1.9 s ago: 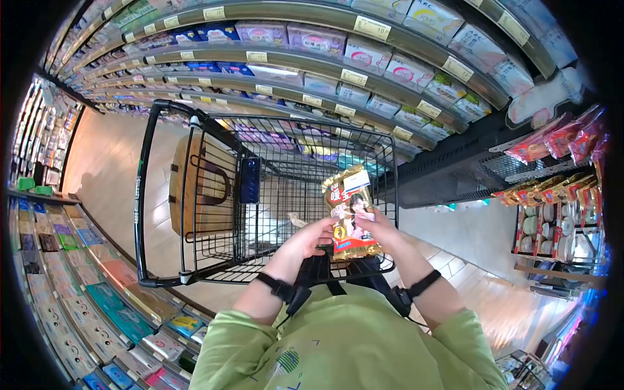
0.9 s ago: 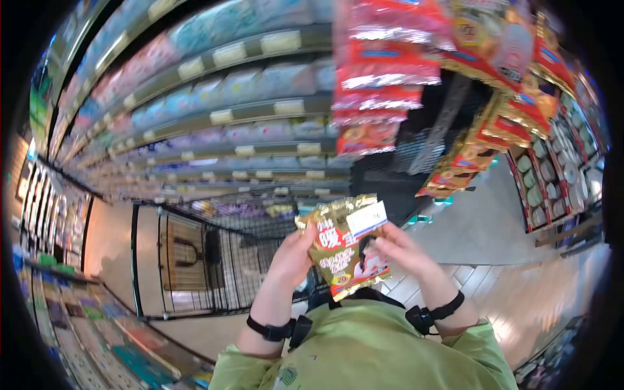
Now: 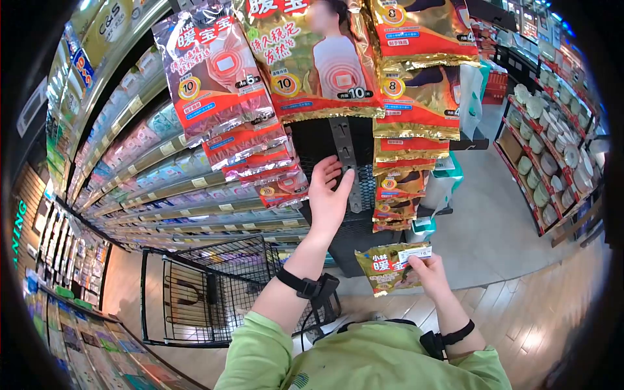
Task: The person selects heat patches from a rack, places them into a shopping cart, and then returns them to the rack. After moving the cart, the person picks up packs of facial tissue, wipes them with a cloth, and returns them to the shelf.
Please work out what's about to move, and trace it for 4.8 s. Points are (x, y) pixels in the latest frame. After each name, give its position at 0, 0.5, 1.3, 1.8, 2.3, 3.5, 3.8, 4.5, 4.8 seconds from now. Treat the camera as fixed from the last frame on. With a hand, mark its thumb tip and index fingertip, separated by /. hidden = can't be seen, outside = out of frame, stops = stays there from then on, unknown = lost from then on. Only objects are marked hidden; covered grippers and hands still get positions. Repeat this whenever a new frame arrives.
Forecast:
gold and red heat patch packet: (394, 267) (377, 246) (365, 221) (368, 225) (366, 233) (350, 202) (354, 194) stops
left hand: (351, 172)/(337, 160) (341, 183)/(341, 188) (326, 167)/(337, 174) (343, 173)/(344, 178) (341, 178)/(345, 178) (316, 188)/(311, 175) (313, 201)/(306, 186) (255, 316)/(238, 302) (269, 344)/(249, 334)
right hand: (411, 258)/(406, 254) (394, 229)/(389, 231) (379, 191)/(373, 196) (382, 196)/(375, 199) (380, 204)/(372, 209) (376, 231)/(385, 202) (383, 238)/(388, 211) (355, 279)/(353, 280) (333, 304)/(332, 305)

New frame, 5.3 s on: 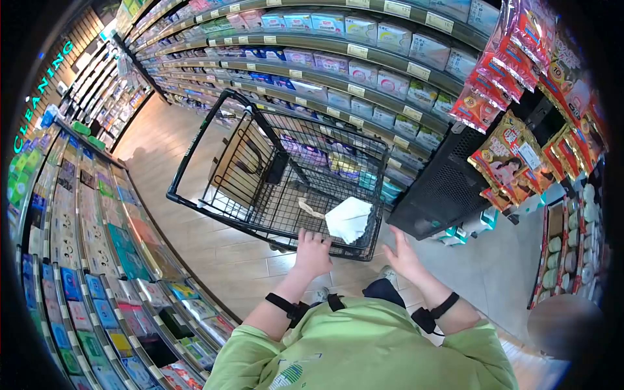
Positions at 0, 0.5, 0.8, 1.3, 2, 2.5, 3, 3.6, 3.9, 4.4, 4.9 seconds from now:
black wire shopping cart: (291, 180) (295, 209) (316, 226) (378, 253) (442, 266) (468, 276) (483, 282) (512, 304) (531, 310) (549, 304) (555, 296)
left hand: (326, 257)/(329, 240) (273, 248)/(273, 239) (297, 238)/(296, 226) (320, 279)/(319, 267) (382, 251)/(376, 237) (407, 235)/(412, 217) (391, 269)/(389, 239) (457, 318)/(474, 296) (482, 334)/(496, 316) (512, 336)/(519, 320) (533, 346)/(537, 332)
right hand: (385, 248)/(394, 226) (369, 296)/(385, 270) (379, 317)/(395, 294) (421, 327)/(431, 307) (462, 335)/(470, 317) (484, 337)/(488, 322) (499, 340)/(514, 330) (496, 348)/(499, 343) (515, 343)/(516, 339) (538, 329)/(549, 326) (543, 316)/(553, 310)

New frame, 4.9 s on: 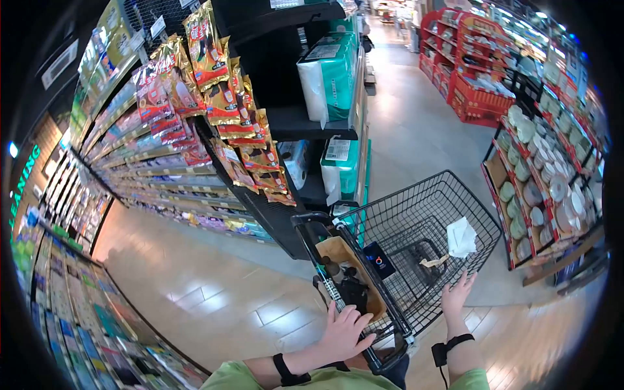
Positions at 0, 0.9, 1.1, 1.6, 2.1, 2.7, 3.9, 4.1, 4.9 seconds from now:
black wire shopping cart: (402, 258) (461, 200) (462, 186) (468, 156) (469, 141) (468, 130) (437, 107) (425, 103) (415, 109)
white wiping cloth: (461, 238) (461, 238) (461, 238) (461, 238) (461, 238) (461, 238) (412, 105) (408, 99) (403, 80)
left hand: (374, 336)/(371, 316) (465, 221)/(457, 225) (476, 201)/(470, 206) (515, 180)/(505, 169) (483, 153)/(478, 152) (454, 126)/(449, 122) (426, 103)/(426, 101) (421, 99)/(422, 97) (386, 124)/(381, 127)
right hand: (451, 286)/(468, 271) (512, 248)/(510, 243) (519, 221)/(516, 219) (528, 171)/(530, 162) (513, 152)/(512, 153) (512, 126)/(511, 128) (425, 116)/(420, 112) (413, 109)/(410, 103) (402, 76)/(400, 78)

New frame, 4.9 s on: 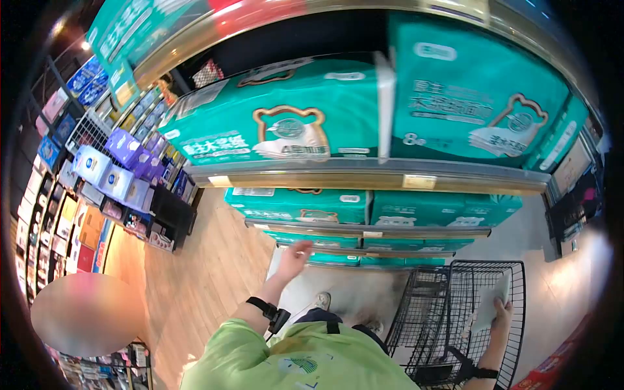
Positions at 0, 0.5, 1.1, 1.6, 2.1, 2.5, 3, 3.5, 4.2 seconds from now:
white wiping cloth: (490, 302) (382, 225) (359, 231) (352, 264) (308, 295) (324, 287) (402, 300) (364, 232) (385, 296)
long teal tissue pack: (297, 206) (307, 207) (300, 216) (296, 228) (280, 239) (344, 250) (359, 256) (361, 259) (358, 251)
left hand: (310, 250)/(311, 244) (230, 199)/(224, 197) (229, 214)/(231, 207) (223, 224)/(225, 216) (216, 205)/(221, 205) (294, 203)/(299, 203) (305, 196)/(313, 188) stops
right hand: (499, 300)/(499, 294) (386, 228)/(394, 217) (372, 227)/(382, 217) (361, 258)/(368, 246) (326, 298)/(340, 300) (373, 318)/(376, 321) (389, 317)/(412, 308) (309, 224)/(318, 202) (365, 296)/(384, 292)

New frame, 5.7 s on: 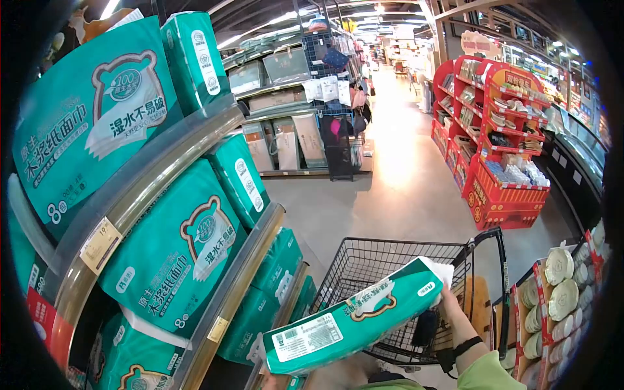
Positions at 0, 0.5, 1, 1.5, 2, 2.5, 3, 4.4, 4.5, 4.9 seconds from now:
white wiping cloth: (441, 275) (441, 272) (405, 265) (321, 311) (282, 337) (286, 365) (395, 296) (424, 284) (423, 288) (435, 278)
long teal tissue pack: (353, 317) (349, 313) (336, 330) (343, 329) (342, 330) (345, 327) (332, 331) (344, 326) stops
left hand: (278, 359)/(276, 350) (287, 359)/(272, 346) (278, 364)/(274, 364) (274, 365)/(274, 366) (249, 368)/(278, 364) (252, 365)/(283, 361) (268, 364)/(285, 362) (266, 377)/(274, 368) (265, 376)/(276, 365) (245, 370)/(264, 361)
right hand: (445, 280)/(433, 279) (441, 274)/(430, 275) (402, 275)/(406, 278) (318, 338)/(308, 319) (294, 356)/(282, 343) (307, 385)/(285, 377) (403, 322)/(395, 302) (431, 287)/(424, 289) (430, 291)/(422, 293) (438, 281)/(430, 286)

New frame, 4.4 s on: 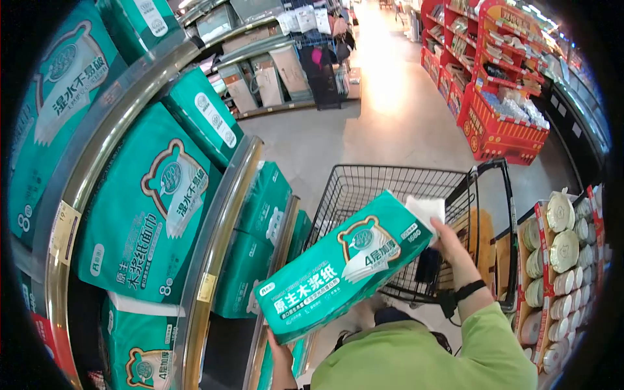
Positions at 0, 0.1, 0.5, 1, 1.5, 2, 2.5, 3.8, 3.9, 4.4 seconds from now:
white wiping cloth: (426, 214) (425, 218) (438, 208) (421, 187) (269, 301) (372, 228) (440, 196) (428, 206) (427, 200) (341, 224)
left hand: (267, 331)/(275, 319) (267, 330)/(277, 315) (243, 327)/(262, 313) (263, 318)/(279, 324) (246, 328)/(259, 304) (267, 321)/(262, 308) (260, 321)/(264, 306) (278, 312)/(279, 312) (278, 312)/(278, 311) (271, 307)/(275, 302)
right hand: (434, 218)/(426, 220) (432, 222)/(424, 224) (442, 211)/(433, 217) (418, 209)/(428, 198) (288, 328)/(266, 308) (383, 266)/(371, 235) (449, 211)/(440, 205) (419, 212)/(428, 220) (419, 212)/(434, 208) (328, 250)/(330, 226)

